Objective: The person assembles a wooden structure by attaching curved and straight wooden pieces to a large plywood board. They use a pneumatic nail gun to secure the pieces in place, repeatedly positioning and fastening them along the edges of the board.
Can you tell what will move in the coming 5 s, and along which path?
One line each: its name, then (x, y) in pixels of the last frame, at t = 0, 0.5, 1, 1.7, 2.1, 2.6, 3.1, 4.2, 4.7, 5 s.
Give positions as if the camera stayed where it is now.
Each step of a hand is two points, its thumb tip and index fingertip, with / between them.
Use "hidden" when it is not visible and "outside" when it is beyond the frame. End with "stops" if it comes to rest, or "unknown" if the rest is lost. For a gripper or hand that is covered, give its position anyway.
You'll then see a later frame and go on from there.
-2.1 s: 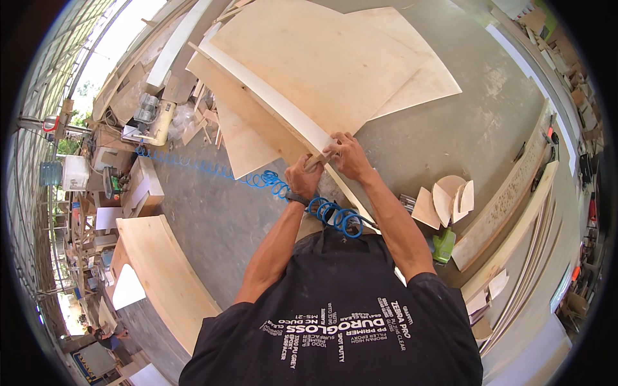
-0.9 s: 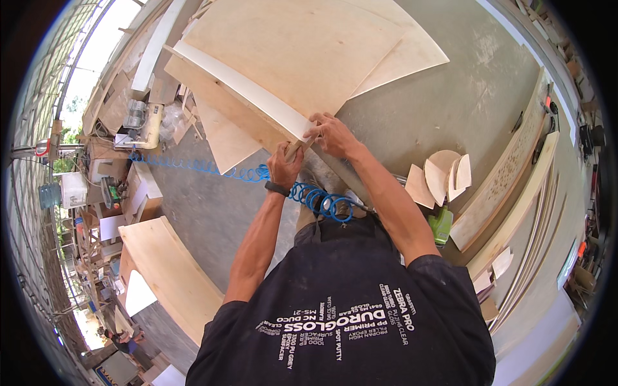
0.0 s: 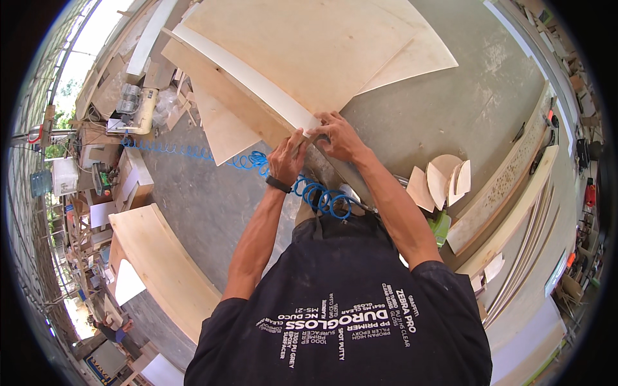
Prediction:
green pneumatic nail gun: (437, 226) (437, 226) (419, 220) (415, 264) (437, 195) (414, 148) (373, 82) (317, 52) stops
long white-faced wooden strip: (246, 77) (252, 77) (251, 79) (248, 82) (250, 80) (246, 73) (222, 60) (236, 73) stops
quarter-round plywood piece: (297, 146) (298, 145) (297, 144) (298, 144) (298, 145) (295, 134) (252, 101) (228, 89) stops
blue coiled air hose: (317, 195) (317, 195) (317, 195) (294, 227) (309, 228) (318, 201) (306, 179) (331, 135) stops
left hand: (304, 144)/(300, 127) (301, 143)/(296, 127) (302, 143)/(297, 126) (305, 143)/(301, 124) (302, 143)/(299, 124) (301, 133)/(293, 117) (261, 100)/(252, 85) (238, 91)/(230, 75) (236, 91)/(227, 74) (237, 90)/(225, 72)
right hand: (322, 143)/(309, 133) (351, 173)/(351, 166) (415, 219)/(410, 226) (421, 268)/(417, 267) (446, 197)/(443, 198) (418, 145)/(418, 148) (384, 85)/(385, 91) (255, 80)/(247, 78) stops

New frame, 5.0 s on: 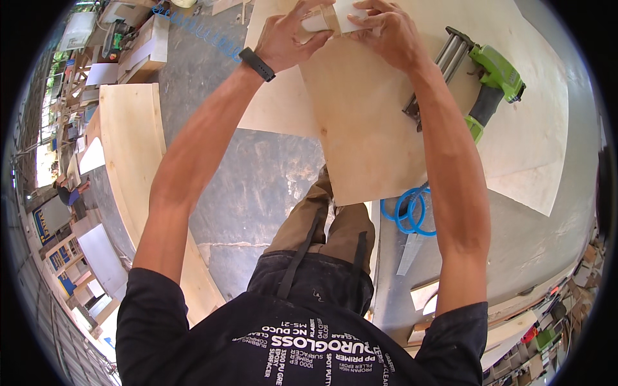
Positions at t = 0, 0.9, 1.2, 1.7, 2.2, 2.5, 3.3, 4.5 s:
green pneumatic nail gun: (471, 83) (471, 83) (471, 83) (467, 93) (427, 63) (417, 65) (406, 58) (406, 61)
long white-faced wooden strip: (344, 10) outside outside outside outside outside outside outside
quarter-round plywood piece: (315, 23) (322, 27) (316, 35) stops
blue coiled air hose: (411, 209) (411, 209) (411, 209) (411, 213) (438, 207) (440, 207) (445, 196) (441, 198)
left hand: (326, 32)/outside (331, 37)/(339, 8) (327, 36)/(337, 13) (327, 40)/(339, 13) stops
right hand: (364, 31)/(353, 24) (358, 38)/(351, 23) (460, 78)/(478, 79) (462, 109)/(467, 103) (444, 62)/(425, 53) (435, 64)/(412, 56) (427, 64)/(402, 54) (423, 67)/(400, 58)

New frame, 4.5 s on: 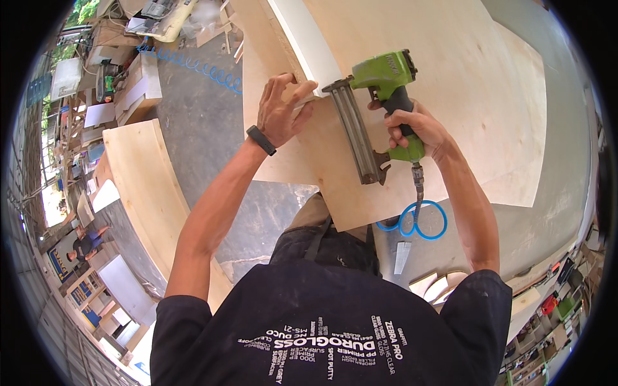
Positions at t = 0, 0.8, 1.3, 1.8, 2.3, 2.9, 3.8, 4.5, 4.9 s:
green pneumatic nail gun: (379, 108) (377, 108) (377, 108) (378, 109) (378, 107) (377, 107) (379, 106) (379, 106) (445, 125)
long white-faced wooden strip: (297, 27) (298, 27) (296, 26) (292, 23) (293, 25) (293, 25) (293, 24) (291, 23) (288, 8)
left hand: (309, 105)/(316, 83) (308, 105)/(317, 84) (293, 108)/(316, 84) (292, 107)/(316, 85) (292, 108)/(316, 85) (292, 108)/(314, 86) (292, 109)/(315, 86) (293, 110)/(315, 85) (303, 113)/(303, 70)
right hand: (390, 120)/(372, 109) (387, 121)/(372, 111) (387, 121)/(372, 112) (390, 121)/(372, 112) (390, 122)/(372, 113) (390, 121)/(373, 113) (390, 123)/(372, 113) (391, 122)/(372, 112) (445, 131)/(437, 119)

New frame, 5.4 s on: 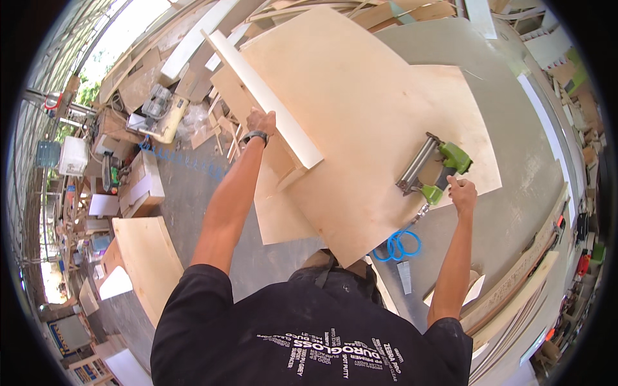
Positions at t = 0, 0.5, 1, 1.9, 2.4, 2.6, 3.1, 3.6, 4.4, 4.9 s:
long white-faced wooden strip: (267, 101) (299, 145) (280, 136) (327, 138) (291, 163) (293, 151) (270, 136) (284, 150) (290, 153) (292, 160)
quarter-round plywood piece: (292, 179) (347, 256) (330, 259) (230, 138) (182, 72) (201, 55) (203, 47) (215, 57) (230, 60) (233, 65)
quarter-round plywood piece: (462, 294) (462, 294) (462, 294) (462, 294) (462, 294) (462, 294) (462, 294) (462, 294) (448, 299) (424, 273)
left hand: (275, 112)/(259, 115) (325, 170)/(295, 160) (301, 138)/(286, 140) (212, 129)/(217, 116) (232, 109)/(242, 99) (246, 93)/(254, 85) (291, 147)/(308, 127) (326, 189)/(337, 177) (326, 188)/(337, 176) (361, 209)/(383, 193)
right hand: (450, 179)/(452, 187) (349, 223)/(359, 213) (337, 227)/(340, 223) (374, 271)/(388, 257) (343, 231)/(370, 228) (337, 231)/(360, 222) (396, 273)/(399, 268) (428, 289)/(437, 298) (435, 296)/(444, 302) (412, 275)/(413, 270)

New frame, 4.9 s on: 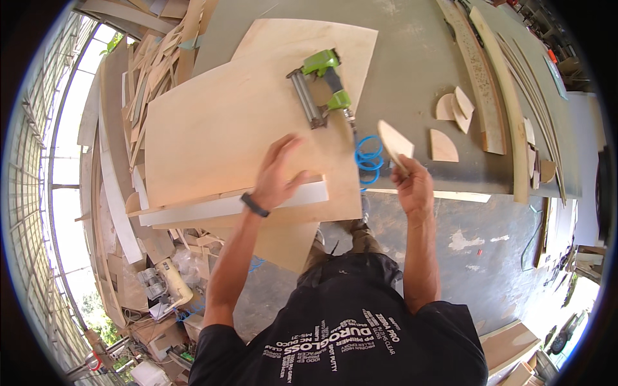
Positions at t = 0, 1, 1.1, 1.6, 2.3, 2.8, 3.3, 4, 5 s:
long white-faced wooden strip: (230, 206) (254, 199) stops
quarter-round plywood piece: (133, 204) hidden hidden (164, 205) (167, 203) (165, 205) (161, 205) hidden hidden
quarter-round plywood piece: (395, 144) (321, 168) (320, 168) (313, 167) (312, 169) (315, 168) (315, 169) (317, 170) (322, 171)
left hand: (307, 171)/(303, 144) (312, 165)/(324, 171) (312, 166)/(323, 172) (309, 177)/(315, 170) (307, 175)/(315, 173) (303, 170)/(318, 174) (302, 165)/(318, 172) (303, 163)/(318, 172) (301, 187)/(321, 173)
right hand: (403, 157)/(400, 154) (312, 197)/(328, 191) (312, 196)/(326, 191) stops

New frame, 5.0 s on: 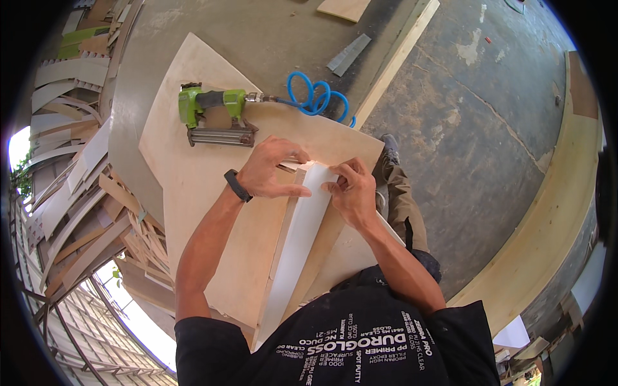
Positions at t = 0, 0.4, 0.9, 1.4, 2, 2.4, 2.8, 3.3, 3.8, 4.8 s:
green pneumatic nail gun: (213, 112) (213, 112) (213, 112) (213, 112) (270, 33) (463, 204) (373, 210) (349, 216) stops
blue coiled air hose: (318, 97) (318, 97) (318, 97) (318, 97) (384, 145) (394, 281) (362, 297) (348, 298) stops
left hand: (306, 195)/(303, 163) (305, 193)/(304, 164) (308, 190)/(303, 165) (310, 185)/(300, 164) (315, 183)/(309, 164) (297, 179)/(305, 161) (283, 171)/(303, 163) (291, 173)/(299, 166) (286, 173)/(301, 166) (298, 184)/(307, 155)
right hand: (327, 186)/(331, 171) (327, 187)/(332, 172) (328, 186)/(333, 173) (236, 108)/(238, 93) (302, 54)/(317, 32) (456, 233)/(456, 188) (373, 238)/(367, 217) (342, 239)/(346, 241) (339, 237)/(343, 239) (339, 234)/(341, 234)

